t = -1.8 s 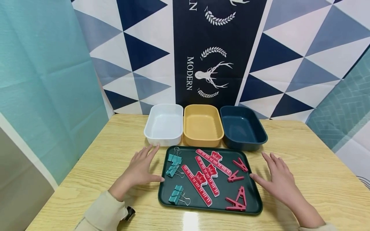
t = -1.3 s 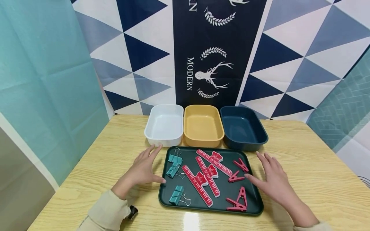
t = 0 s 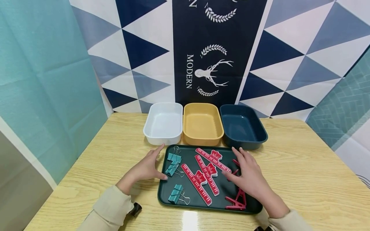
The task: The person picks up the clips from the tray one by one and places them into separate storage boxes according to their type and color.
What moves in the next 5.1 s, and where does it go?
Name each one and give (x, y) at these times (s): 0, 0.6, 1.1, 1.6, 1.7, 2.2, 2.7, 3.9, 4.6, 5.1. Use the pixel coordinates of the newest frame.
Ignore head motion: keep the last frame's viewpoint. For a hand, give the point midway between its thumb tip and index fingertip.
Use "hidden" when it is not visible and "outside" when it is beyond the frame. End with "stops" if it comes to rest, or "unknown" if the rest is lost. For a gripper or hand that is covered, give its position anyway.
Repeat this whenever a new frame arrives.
right hand: (234, 159) (223, 160) (215, 161) (209, 161) (208, 161) (200, 162) (194, 161) (182, 166) (179, 166) (181, 161)

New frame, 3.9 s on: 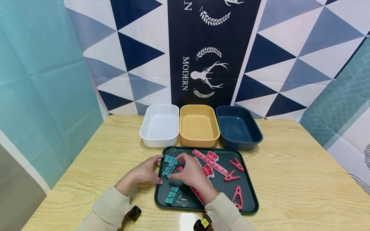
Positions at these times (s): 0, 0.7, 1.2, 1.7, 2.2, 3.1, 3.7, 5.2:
teal binder clip: (168, 171) (167, 171) (169, 169) (170, 166) (172, 162) (175, 151) (173, 145) (170, 135)
right hand: (178, 167) (176, 168) (178, 162) (181, 159) (184, 155) (186, 146) (184, 141) (181, 133)

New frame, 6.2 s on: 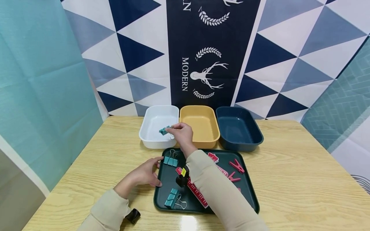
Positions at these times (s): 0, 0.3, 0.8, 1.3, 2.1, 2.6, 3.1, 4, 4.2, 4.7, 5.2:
right hand: (175, 128) (174, 127) (172, 124) (175, 122) (176, 127) (178, 131) (179, 137) (180, 148) stops

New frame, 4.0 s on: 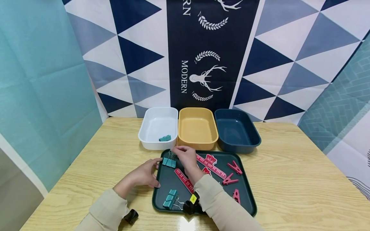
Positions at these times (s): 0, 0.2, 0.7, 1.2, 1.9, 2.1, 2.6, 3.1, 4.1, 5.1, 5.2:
teal binder clip: (169, 163) (169, 163) (169, 160) (169, 159) (167, 157) (167, 156) (163, 152) (161, 148) (161, 136) (162, 127) (163, 127)
right hand: (179, 149) (178, 151) (178, 150) (178, 150) (177, 147) (176, 147) (172, 143) (171, 140) (170, 129) (172, 122) (172, 121)

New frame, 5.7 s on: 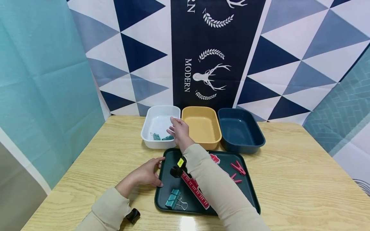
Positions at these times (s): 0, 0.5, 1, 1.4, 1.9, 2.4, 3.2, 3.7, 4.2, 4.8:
right hand: (178, 118) (180, 120) (181, 124) (178, 128) (179, 134) (179, 142) (177, 159) (178, 170) (176, 184) (176, 197)

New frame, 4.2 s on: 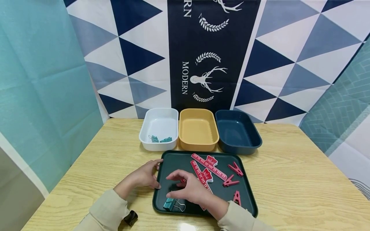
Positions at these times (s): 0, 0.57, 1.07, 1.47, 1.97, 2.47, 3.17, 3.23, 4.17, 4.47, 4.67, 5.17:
teal binder clip: (170, 203) (170, 203) (169, 203) (168, 199) (167, 195) (167, 189) (167, 176) (167, 175) (168, 162) (168, 156) (168, 152) (170, 146)
right hand: (173, 185) (173, 198) (175, 204) unknown

